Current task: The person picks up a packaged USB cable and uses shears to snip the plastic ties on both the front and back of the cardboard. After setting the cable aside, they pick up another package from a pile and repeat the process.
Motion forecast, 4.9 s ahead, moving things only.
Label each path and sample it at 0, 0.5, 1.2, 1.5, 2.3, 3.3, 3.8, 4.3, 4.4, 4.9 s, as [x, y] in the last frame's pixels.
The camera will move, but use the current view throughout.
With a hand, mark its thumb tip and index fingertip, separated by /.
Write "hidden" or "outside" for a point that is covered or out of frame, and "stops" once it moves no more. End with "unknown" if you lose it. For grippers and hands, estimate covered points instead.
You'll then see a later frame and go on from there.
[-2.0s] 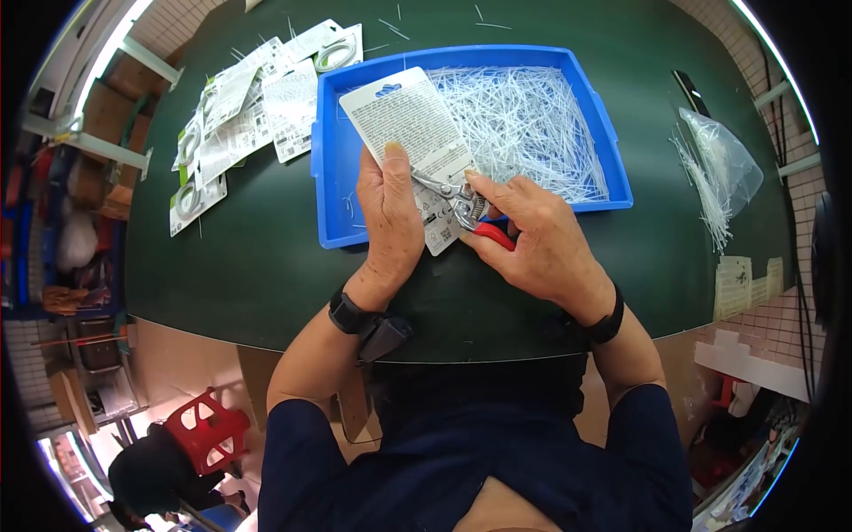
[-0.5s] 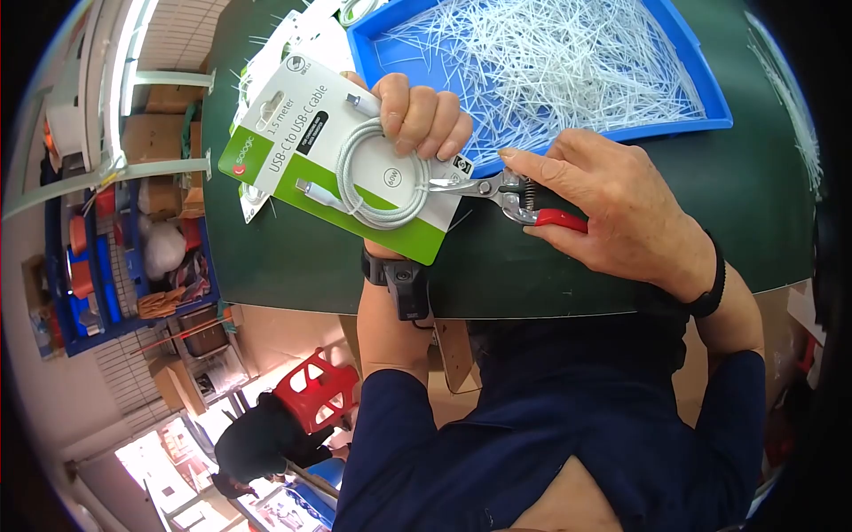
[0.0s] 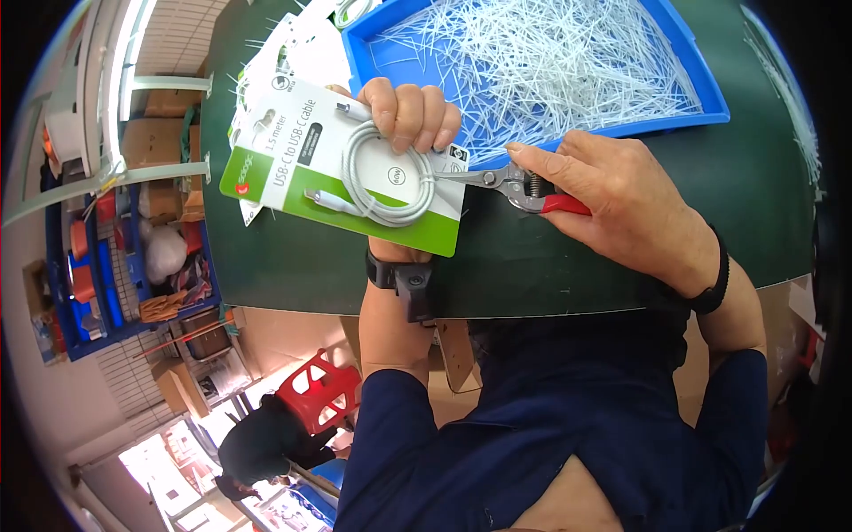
red-handled metal shears: [522, 188] [524, 173] [595, 89] [597, 83] [602, 82] [616, 70] [592, 102] [550, 101] [549, 99] [551, 115]
green and white USB cable package: [349, 165] [419, 166] [276, 323] [350, 340] hidden hidden hidden hidden hidden hidden
green and white USB cable package: [324, 56] [324, 56] [324, 56] [324, 56] [324, 56] [309, 71] [356, 62] [425, 77] [430, 79] [440, 92]
left hand: [342, 88]/[383, 137] [426, 87]/[456, 138] [231, 294]/[281, 307] [279, 332]/[291, 327] [310, 97]/[321, 71] [299, 68]/[314, 64] [321, 69]/[337, 37] [389, 81]/[396, 51] [397, 83]/[405, 51] [415, 90]/[422, 56]
right hand: [561, 201]/[517, 152] [507, 209]/[511, 152] [610, 107]/[601, 66] [604, 103]/[599, 59] [600, 103]/[597, 57] [602, 99]/[590, 29] [589, 140]/[570, 36] [565, 146]/[549, 54] [565, 144]/[551, 52] [569, 160]/[560, 74]

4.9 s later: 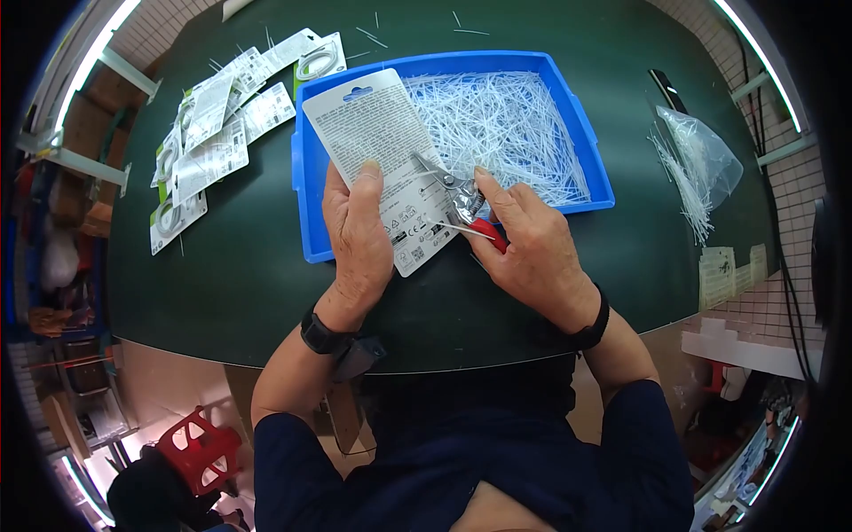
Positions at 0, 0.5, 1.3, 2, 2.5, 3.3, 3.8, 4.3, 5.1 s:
red-handled metal shears: [465, 201] [471, 237] [465, 241] [437, 221] [446, 215] [477, 162] [422, 248] [422, 247] [430, 248]
green and white USB cable package: [386, 170] [376, 169] [377, 174] [383, 169] [393, 160] [330, 95] [295, 201] [309, 207] [363, 224]
left hand: [367, 164]/[375, 135] [346, 158]/[360, 134] [351, 161]/[363, 137] [358, 160]/[376, 136] [376, 155]/[385, 129] [288, 103]/[311, 100] [292, 129]/[316, 183] [309, 135]/[331, 189] [374, 157]/[386, 198]
right hand: [472, 238]/[479, 170] [484, 269]/[476, 202] [478, 269]/[473, 210] [454, 252]/[446, 185] [461, 246]/[455, 184] [469, 204]/[474, 142] [447, 277]/[433, 219] [446, 267]/[434, 220] [435, 256]/[433, 213]

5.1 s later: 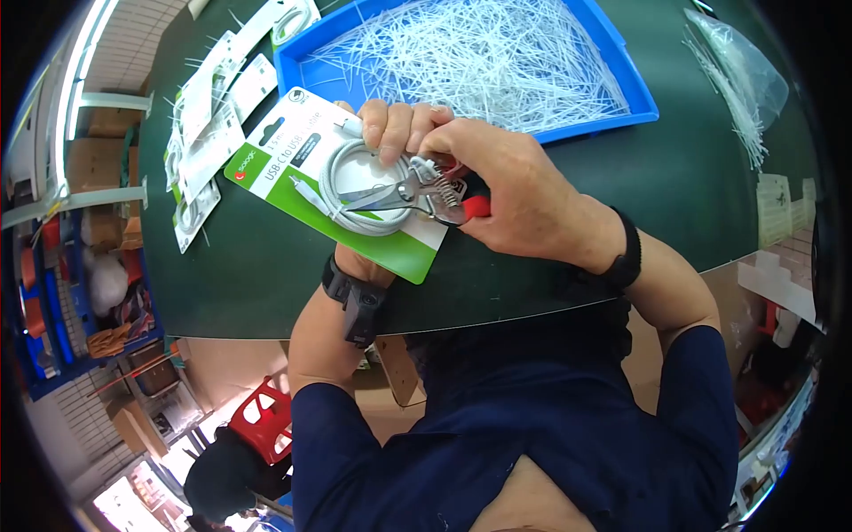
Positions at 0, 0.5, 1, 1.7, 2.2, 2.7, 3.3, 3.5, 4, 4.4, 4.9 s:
red-handled metal shears: [433, 193] [434, 182] [501, 89] [508, 68] [505, 76] [507, 84] [477, 106] [484, 91] [477, 104] [477, 104] [525, 147]
green and white USB cable package: [341, 182] [338, 190] [289, 196] [276, 376] hidden hidden hidden hidden hidden hidden hidden
green and white USB cable package: [210, 149] [210, 149] [210, 149] [210, 149] [210, 149] [202, 157] [325, 86] [357, 94] [374, 103] [384, 105] [399, 109]
left hand: [347, 102]/[363, 146] [341, 109]/[364, 159] [264, 117]/[290, 164] [207, 376]/[230, 367] [195, 185]/[215, 179] [187, 173]/[192, 169] [274, 95]/[286, 66] [304, 96]/[316, 64] [335, 98]/[345, 71] [351, 97]/[359, 67] [361, 89]/[374, 66]
right hand: [444, 200]/[426, 151] [434, 206]/[416, 159] [494, 108]/[492, 68] [533, 87]/[516, 42] [533, 96]/[515, 53] [532, 102]/[514, 56] [496, 143]/[482, 48] [507, 127]/[488, 37] [499, 139]/[473, 60] [504, 140]/[482, 70] [546, 184]/[536, 115]

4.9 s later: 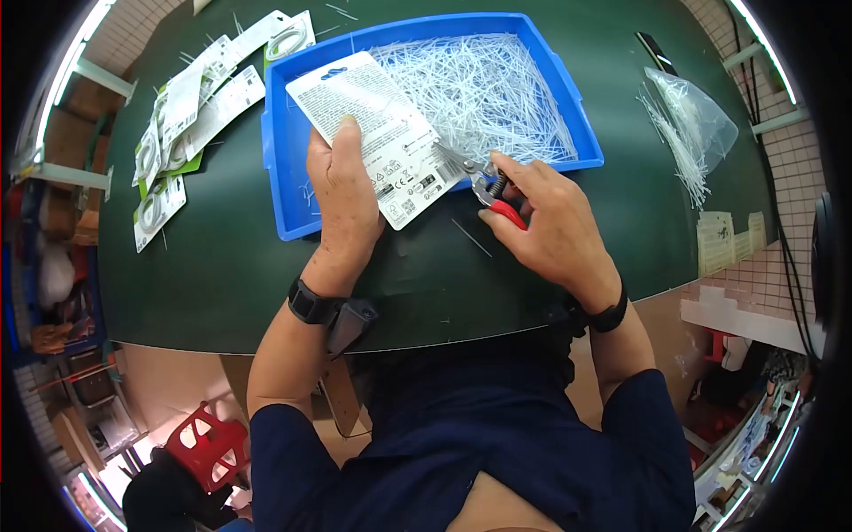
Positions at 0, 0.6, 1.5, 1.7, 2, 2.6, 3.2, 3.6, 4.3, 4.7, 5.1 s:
red-handled metal shears: [483, 182] [466, 201] [468, 187] [459, 165] [445, 163] [467, 142] [389, 185] [383, 216] [398, 190] [389, 190] [390, 182]
green and white USB cable package: [377, 138] [375, 139] [377, 118] [373, 110] [376, 114] [366, 90] [243, 171] [240, 176] [236, 194] [292, 204] [315, 205]
left hand: [351, 114]/[363, 95] [348, 116]/[358, 97] [358, 92]/[367, 77] [353, 87]/[365, 68] [363, 93]/[372, 71] [352, 76]/[363, 64] [250, 92]/[275, 139] [257, 91]/[276, 150] [216, 122]/[254, 155] [264, 134]/[322, 164] [274, 143]/[342, 173]
right hand: [498, 216]/[496, 156] [487, 233]/[476, 169] [480, 223]/[476, 163] [470, 204]/[467, 136] [455, 197]/[451, 130] [472, 185]/[471, 117] [418, 220]/[394, 146] [412, 240]/[394, 186] [426, 221]/[401, 165] [390, 225]/[398, 180] [399, 217]/[402, 182]

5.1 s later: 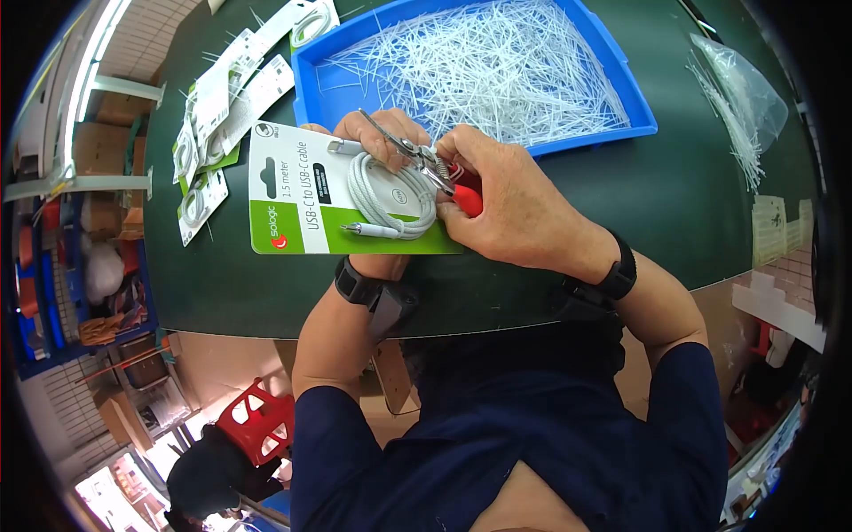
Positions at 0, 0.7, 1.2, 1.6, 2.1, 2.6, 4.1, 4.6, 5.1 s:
red-handled metal shears: [430, 165] [524, 82] [523, 78] [523, 70] [494, 107] [483, 106] [464, 151] [461, 155] [450, 155]
green and white USB cable package: [357, 190] [222, 344] [324, 364] [324, 364] [324, 364] hidden hidden hidden hidden
green and white USB cable package: [201, 205] [201, 205] [201, 205] [199, 197] [210, 207] [356, 75] [348, 104] [349, 108] [372, 104]
left hand: [301, 135]/[375, 160] [160, 348]/[198, 324] [194, 285]/[182, 283] [203, 213]/[188, 196] [190, 216]/[197, 191] [321, 91]/[342, 62] [306, 104]/[324, 79] [316, 107]/[335, 82] [343, 104]/[367, 73]
right hand: [442, 202]/[442, 164] [541, 103]/[530, 54] [527, 93]/[526, 48] [515, 94]/[518, 44] [494, 148]/[476, 65] [505, 148]/[494, 59] [489, 182]/[460, 114] [489, 187]/[467, 123] [475, 185]/[455, 113]

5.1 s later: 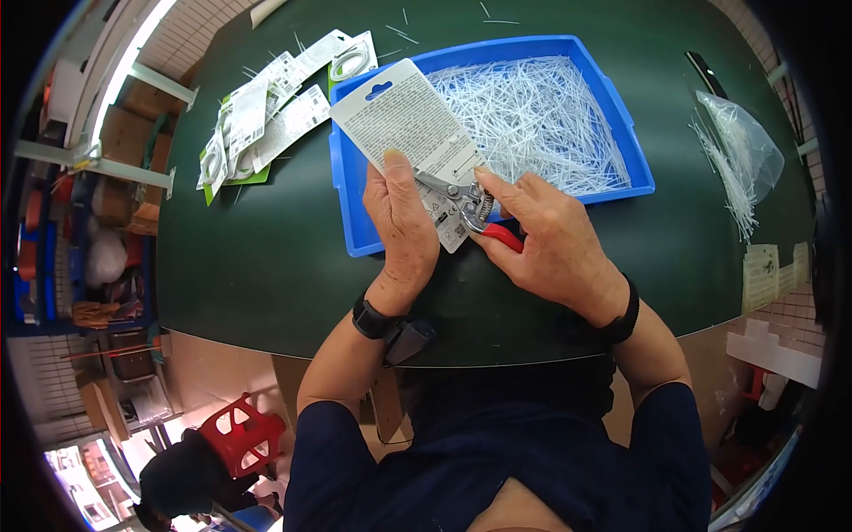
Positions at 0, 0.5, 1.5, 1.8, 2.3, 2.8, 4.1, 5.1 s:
red-handled metal shears: [471, 206] [494, 187] [454, 254] [451, 259] [474, 224] [509, 250] [517, 175] [504, 183]
green and white USB cable package: [409, 153] [410, 124] [326, 214] [330, 217] [352, 219] [352, 221] hidden hidden
green and white USB cable package: [246, 114] [246, 114] [246, 114] [246, 114] [246, 114] [246, 114] [256, 110] [363, 123]
left hand: [386, 151]/[406, 123] [384, 129]/[396, 108] [305, 138]/[352, 190] [299, 145]/[355, 197] [307, 165]/[365, 192] [322, 169]/[368, 194] [256, 109]/[245, 119] [320, 124]/[346, 99]
right hand: [489, 234]/[479, 171] [504, 221]/[497, 154] [484, 278]/[458, 223] [482, 282]/[454, 230] [466, 261]/[467, 206] [468, 255]/[477, 235] [533, 197]/[527, 153] [508, 221]/[512, 147]

